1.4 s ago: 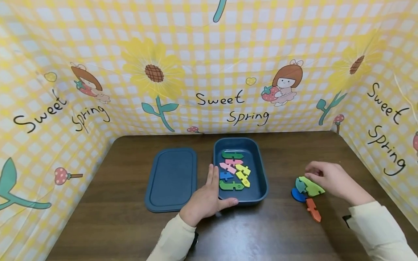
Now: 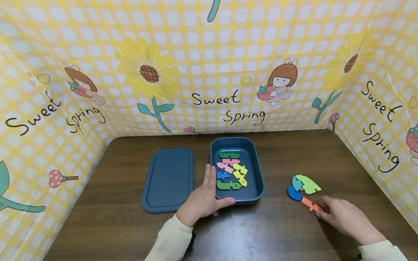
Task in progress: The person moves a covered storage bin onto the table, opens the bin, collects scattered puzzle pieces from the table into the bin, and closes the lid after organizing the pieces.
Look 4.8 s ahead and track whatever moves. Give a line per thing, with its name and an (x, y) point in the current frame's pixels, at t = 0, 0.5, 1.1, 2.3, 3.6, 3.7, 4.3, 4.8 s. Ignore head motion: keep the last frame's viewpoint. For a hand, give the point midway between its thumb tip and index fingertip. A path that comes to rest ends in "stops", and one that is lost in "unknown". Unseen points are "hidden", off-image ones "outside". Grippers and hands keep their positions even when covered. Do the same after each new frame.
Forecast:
orange puzzle piece: (312, 205) (311, 205) (304, 193) (271, 172) (250, 153) (250, 152) (247, 149) (247, 148)
right hand: (310, 212) (309, 209) (302, 198) (269, 179) (247, 160) (246, 159) (244, 156) (243, 155)

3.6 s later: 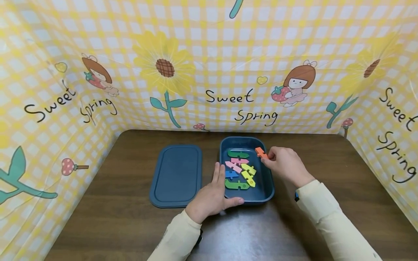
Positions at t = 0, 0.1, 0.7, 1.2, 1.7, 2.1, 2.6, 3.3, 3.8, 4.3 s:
orange puzzle piece: (262, 154) (261, 153) (259, 150) (258, 149) (259, 147) (260, 147) (255, 158) stops
right hand: (258, 161) (257, 160) (255, 156) (253, 155) (254, 154) (255, 154) (254, 155) (287, 166) (312, 188) (312, 192)

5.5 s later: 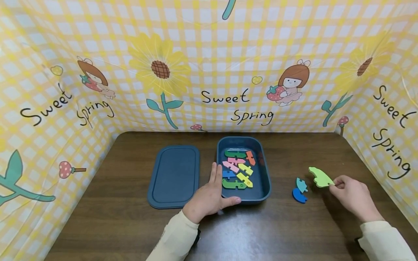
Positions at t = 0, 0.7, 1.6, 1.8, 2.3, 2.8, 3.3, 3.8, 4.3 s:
large light green puzzle piece: (321, 177) (306, 166) (272, 155) (268, 153) (257, 150) (248, 148) (244, 148) (240, 154) (239, 156)
right hand: (323, 185) (308, 173) (275, 161) (271, 159) (260, 155) (250, 153) (246, 152) (243, 154) (263, 151)

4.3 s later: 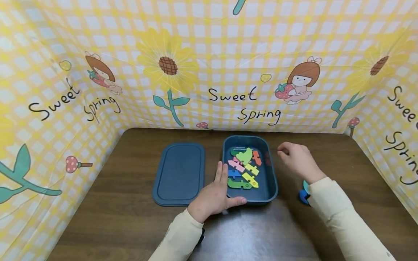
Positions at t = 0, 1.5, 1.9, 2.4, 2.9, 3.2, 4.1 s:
teal puzzle piece: (306, 186) (308, 185) (306, 184) (306, 180) (300, 174) (297, 172) (276, 178)
right hand: (270, 152) (305, 184) (302, 186) (301, 184) (296, 178) (292, 177) (273, 183)

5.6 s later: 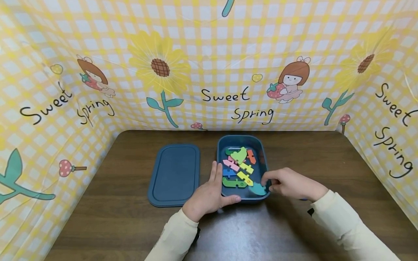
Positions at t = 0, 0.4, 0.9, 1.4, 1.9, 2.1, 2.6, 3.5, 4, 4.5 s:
rounded dark blue puzzle piece: (301, 194) (301, 194) (300, 193) (296, 193) (286, 174) (280, 169) (269, 161) (260, 158) (259, 162) (258, 165)
right hand: (258, 187) (263, 183) (294, 192) (290, 195) (281, 181) (275, 176) (264, 168) (254, 165) (253, 168) (252, 171)

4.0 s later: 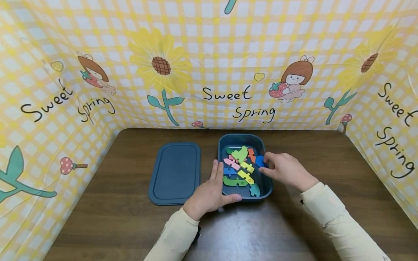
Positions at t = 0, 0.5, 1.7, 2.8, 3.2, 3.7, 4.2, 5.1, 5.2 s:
rounded dark blue puzzle piece: (261, 161) (259, 164) hidden (257, 178) stops
left hand: (224, 177) (224, 177) (208, 174) (155, 187) (158, 186) (154, 180) stops
right hand: (254, 167) (253, 170) (231, 172) (181, 190) (177, 186) (177, 176) (180, 174) (174, 173) (174, 174)

